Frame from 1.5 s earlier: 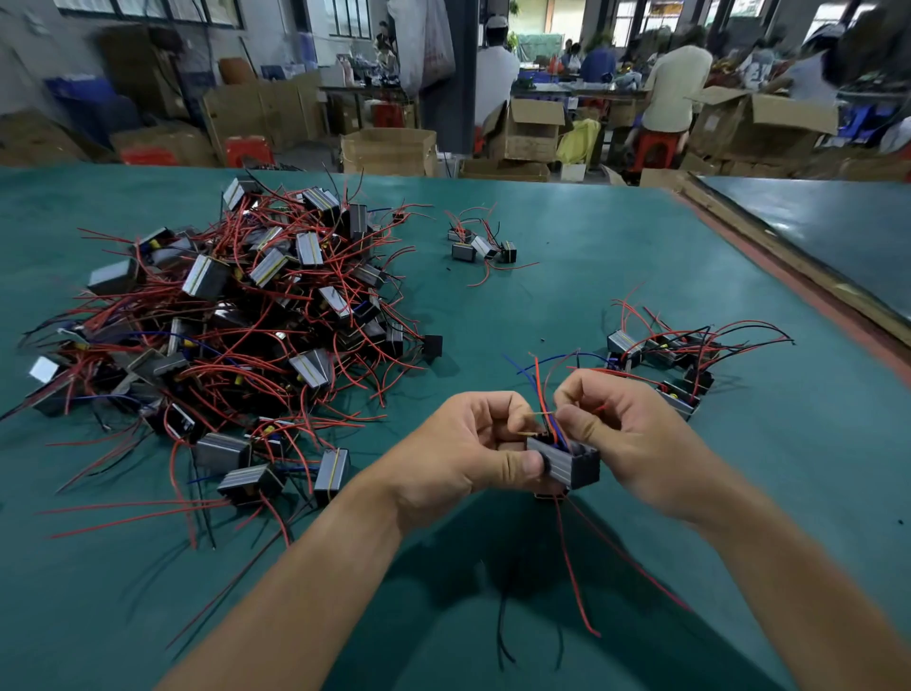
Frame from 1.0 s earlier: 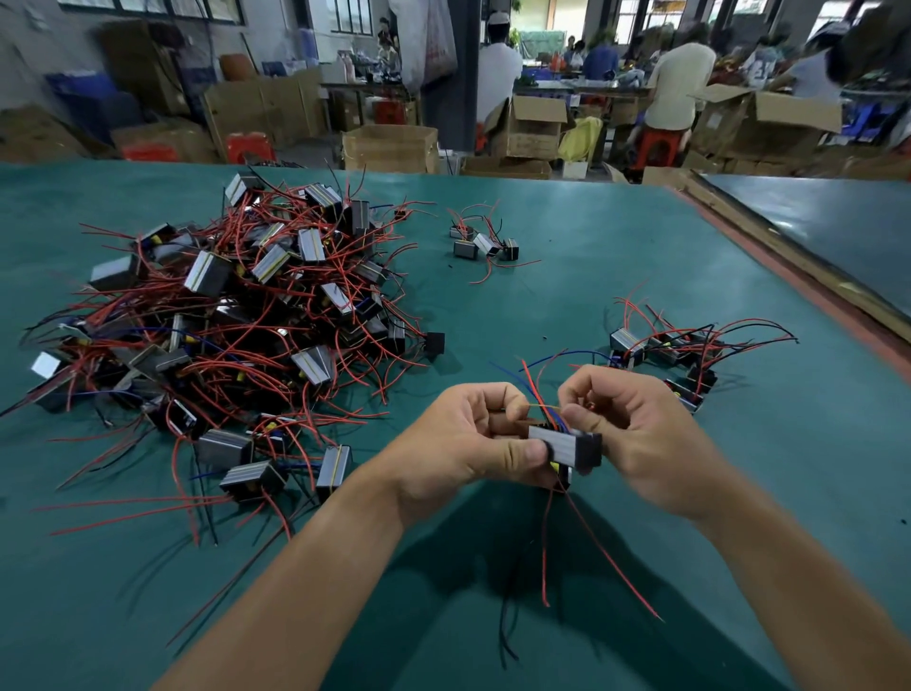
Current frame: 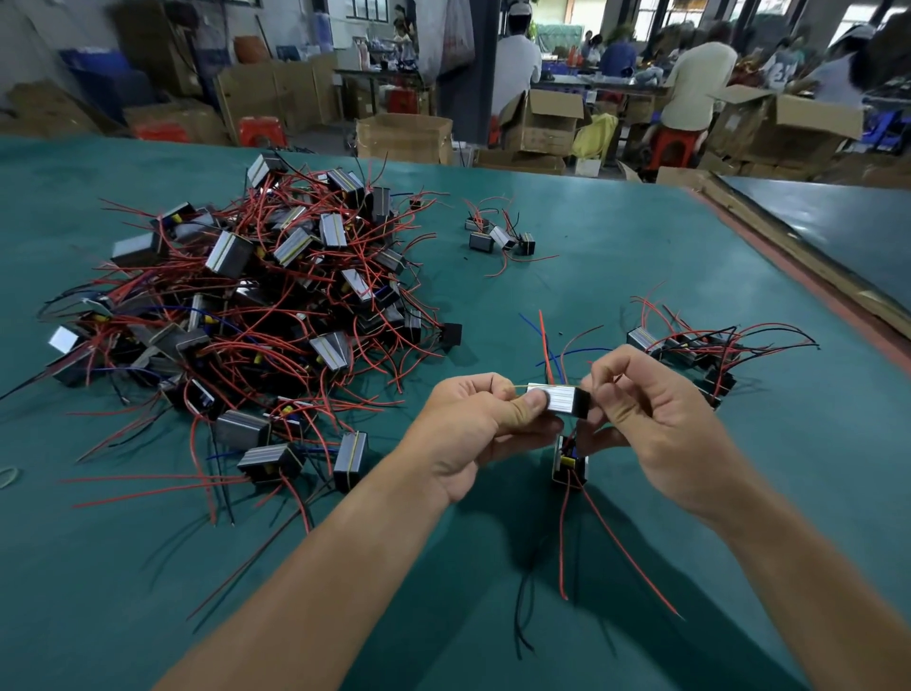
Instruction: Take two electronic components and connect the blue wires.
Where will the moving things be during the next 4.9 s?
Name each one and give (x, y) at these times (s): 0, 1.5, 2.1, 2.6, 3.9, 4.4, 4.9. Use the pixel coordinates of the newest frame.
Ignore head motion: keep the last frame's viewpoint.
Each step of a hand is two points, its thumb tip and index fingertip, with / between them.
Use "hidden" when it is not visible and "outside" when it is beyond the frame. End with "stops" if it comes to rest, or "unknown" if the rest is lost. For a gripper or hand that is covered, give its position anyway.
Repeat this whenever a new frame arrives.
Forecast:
grey metal module with blue, red and black wires: (559, 400) (551, 408) (551, 405) (543, 401) (536, 401) (515, 392) (511, 435)
metal module with yellow part and red wires: (569, 462) (577, 449) (575, 451) (578, 444) stops
left hand: (546, 406)/(504, 404) (536, 416)/(499, 405) (561, 403)/(539, 377) (542, 397)/(541, 378) (529, 413)/(540, 383) (518, 383)/(517, 375) (518, 390)/(534, 406)
right hand: (594, 386)/(591, 400) (597, 391)/(593, 410) (572, 415)/(575, 422) (587, 401)/(583, 418) (584, 430)/(557, 413) (615, 390)/(600, 352) (596, 382)/(568, 367)

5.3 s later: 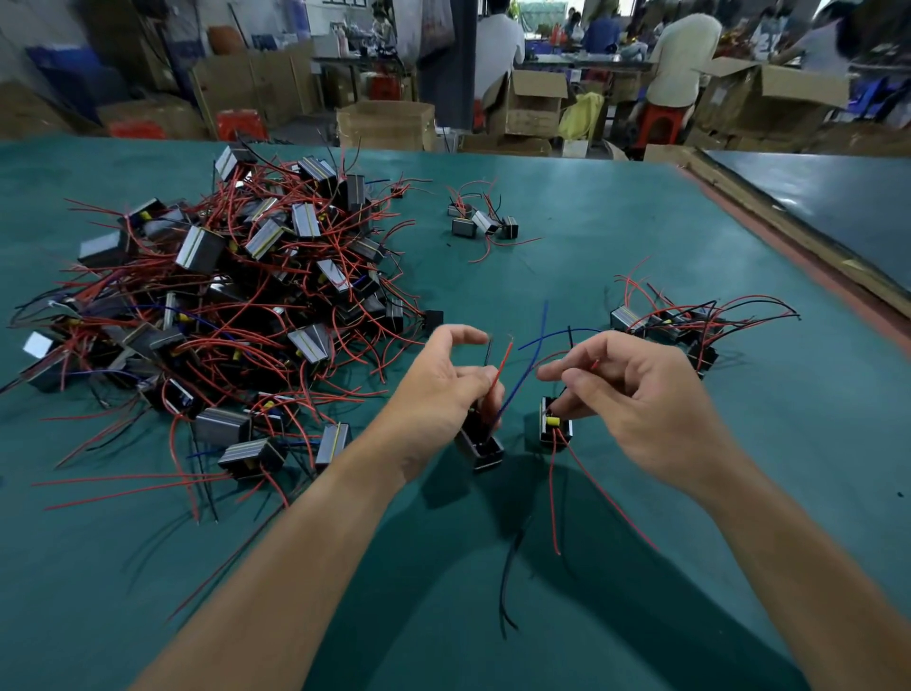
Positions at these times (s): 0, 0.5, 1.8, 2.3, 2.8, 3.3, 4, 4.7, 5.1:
grey metal module with blue, red and black wires: (480, 442) (489, 459) (499, 467) (491, 474) (501, 488) (516, 501) (518, 495) (515, 487) (497, 477)
metal module with yellow part and red wires: (555, 422) (550, 418) (555, 437) (528, 465) (553, 462) (549, 451) (547, 462) stops
left hand: (487, 369)/(489, 349) (498, 382)/(521, 389) (498, 399)/(489, 404) (542, 420)/(491, 398) (549, 437)/(503, 420) (577, 489)/(535, 412) (556, 404)/(551, 430) (550, 399)/(548, 421) (551, 385)/(557, 395)
right hand: (567, 371)/(558, 378) (577, 354)/(546, 347) (566, 380)/(541, 385) (582, 378)/(537, 404) (586, 350)/(582, 371) (574, 377)/(573, 379) (566, 367)/(567, 364) (583, 360)/(576, 374) (567, 366)/(567, 380)

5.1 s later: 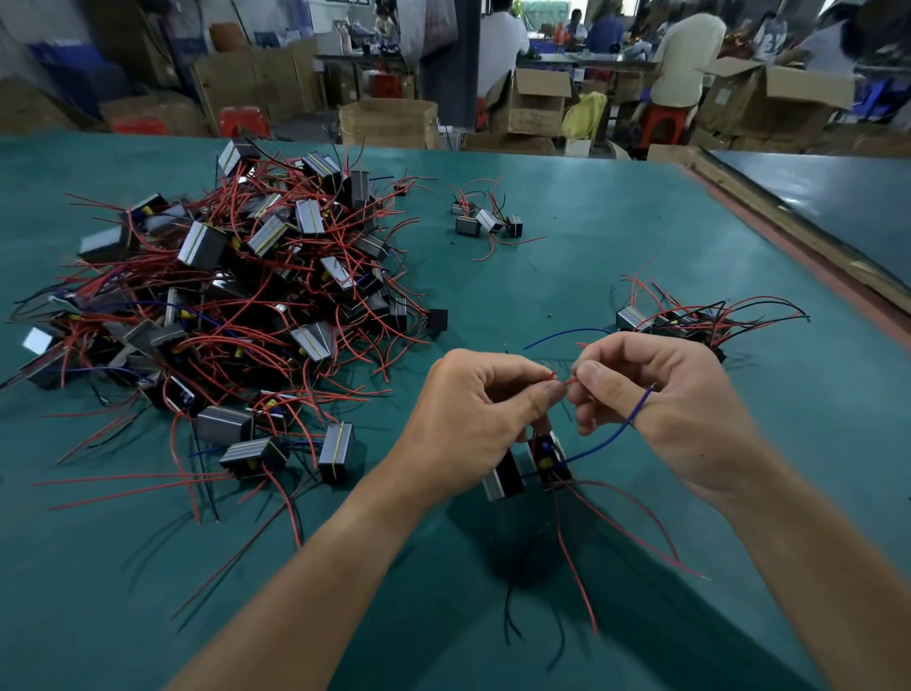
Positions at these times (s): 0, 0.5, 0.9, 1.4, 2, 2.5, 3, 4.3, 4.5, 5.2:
grey metal module with blue, red and black wires: (503, 479) (501, 487) (502, 485) (490, 491) (475, 505) (480, 501) (471, 504) (472, 503) (482, 481) (469, 489)
metal module with yellow part and red wires: (549, 460) (549, 460) (547, 460) (527, 465) (527, 472) (517, 466) (515, 471) (525, 477) stops
left hand: (558, 385)/(565, 396) (558, 381)/(567, 407) (553, 376)/(559, 400) (551, 378)/(556, 404) (555, 413)/(554, 439) (552, 399)/(552, 430) (552, 416)/(555, 438) (548, 419)/(556, 439) (554, 405)/(557, 418) (537, 400)/(544, 421)
right hand: (575, 367)/(575, 381) (570, 369)/(574, 375) (575, 364)/(577, 376) (566, 374)/(567, 378) (554, 400)/(566, 418) (555, 399)/(557, 399) (562, 415)/(565, 428) (558, 417)/(555, 417) (556, 404)/(560, 402) (547, 400)/(546, 390)

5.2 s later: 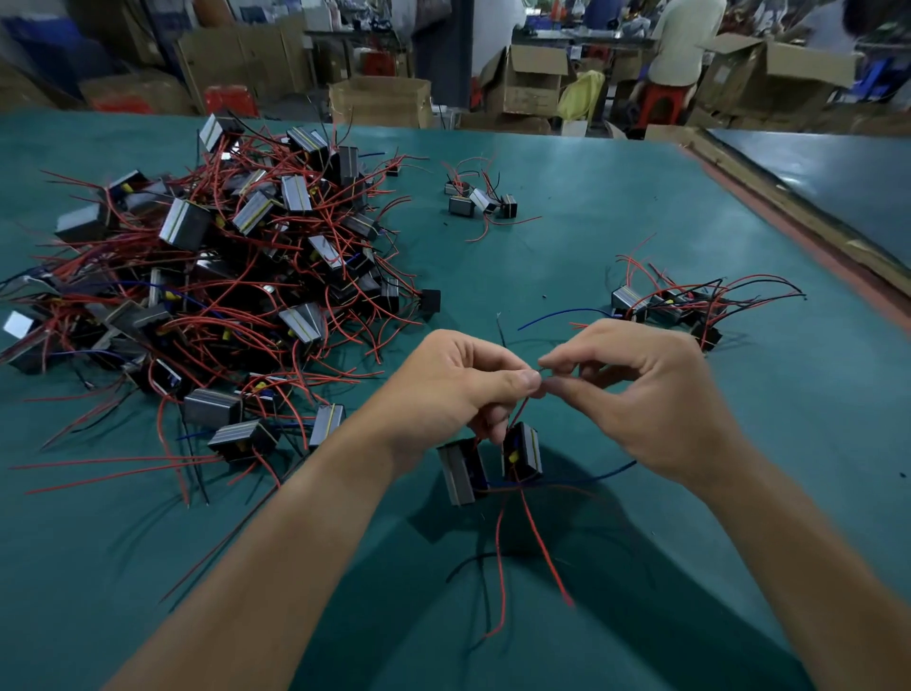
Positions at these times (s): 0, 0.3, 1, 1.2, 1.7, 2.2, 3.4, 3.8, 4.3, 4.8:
grey metal module with blue, red and black wires: (463, 470) (456, 472) (466, 457) (466, 457) (448, 440) (448, 439) (474, 470) stops
metal module with yellow part and red wires: (521, 452) (517, 454) (504, 469) (508, 470) (527, 456) (526, 454) (509, 492) stops
left hand: (531, 380)/(538, 401) (532, 391)/(532, 410) (534, 358)/(528, 384) (535, 358)/(533, 378) (477, 335)/(484, 343) (437, 337)/(457, 342) (534, 403)/(536, 390) (524, 374)/(541, 364) (543, 394)/(556, 382) (550, 391)/(552, 385)
right hand: (541, 380)/(540, 370) (541, 384)/(543, 386) (539, 369)/(536, 372) (520, 400)/(505, 394) (562, 342)/(550, 355) (563, 356)/(560, 368) (549, 369)/(538, 357) (545, 373)/(537, 361) (541, 377)/(537, 357) (544, 375)/(552, 376)

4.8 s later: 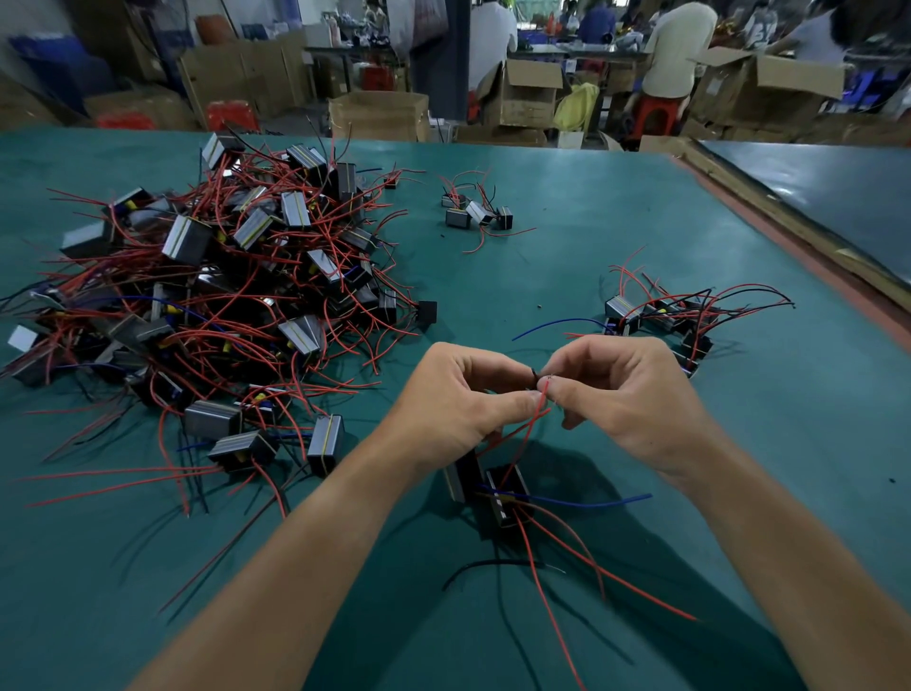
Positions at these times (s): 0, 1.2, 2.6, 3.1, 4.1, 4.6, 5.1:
metal module with yellow part and red wires: (507, 494) (509, 493) (497, 508) (498, 507) (494, 513) (503, 511) (515, 537)
left hand: (543, 400)/(544, 395) (548, 408)/(534, 399) (545, 422)/(542, 436) (547, 420)/(546, 435) (544, 406)/(543, 425) (540, 399)/(543, 416) (549, 424)/(545, 435)
right hand: (537, 384)/(544, 385) (537, 380)/(545, 383) (539, 408)/(557, 423) (545, 414)/(554, 430) (547, 392)/(563, 416) (549, 390)/(543, 384) (542, 412)/(549, 419)

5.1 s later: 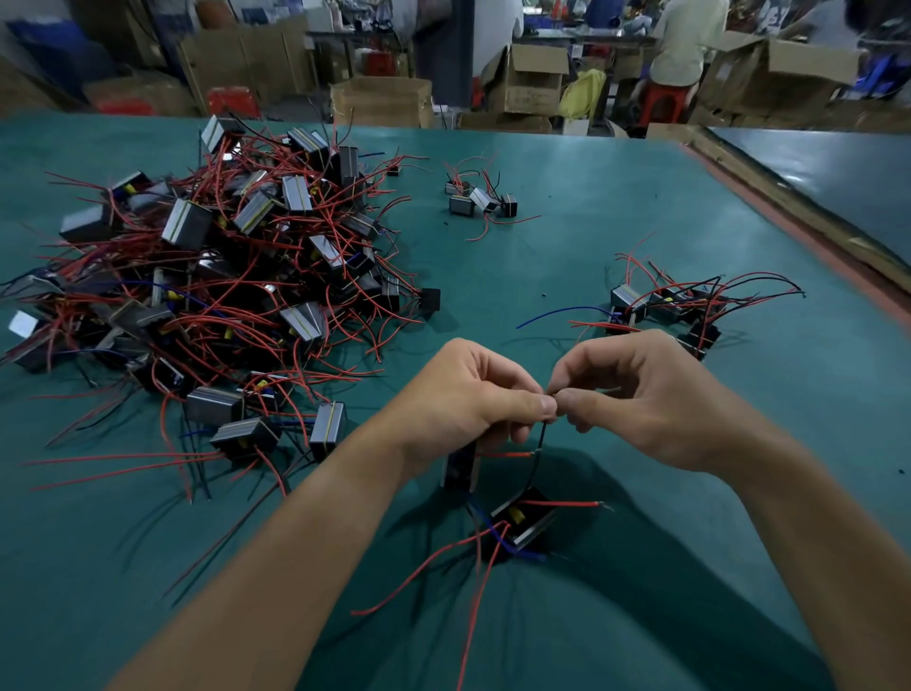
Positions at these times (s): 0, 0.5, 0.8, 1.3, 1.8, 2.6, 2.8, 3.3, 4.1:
grey metal module with blue, red and black wires: (461, 467) (465, 469) (461, 464) (449, 449) (452, 454) (478, 456) (492, 457) (490, 457) (495, 471)
metal module with yellow part and red wires: (518, 523) (521, 521) (519, 521) (532, 481) (527, 466) (565, 465) (562, 464) (563, 464) (573, 469)
left hand: (554, 410)/(549, 421) (552, 419)/(549, 428) (560, 414)/(550, 419) (502, 346)/(502, 359) (517, 360)/(518, 369) (532, 381)/(542, 384) (542, 380)/(562, 378) (555, 386)/(561, 391) (549, 386)/(554, 396)
right hand: (546, 399)/(553, 405) (564, 413)/(564, 419) (550, 403)/(564, 411) (557, 434)/(550, 428) (573, 361)/(546, 368) (569, 358)/(565, 364) (551, 363)/(548, 367) (557, 371)/(562, 384) (559, 371)/(555, 367)

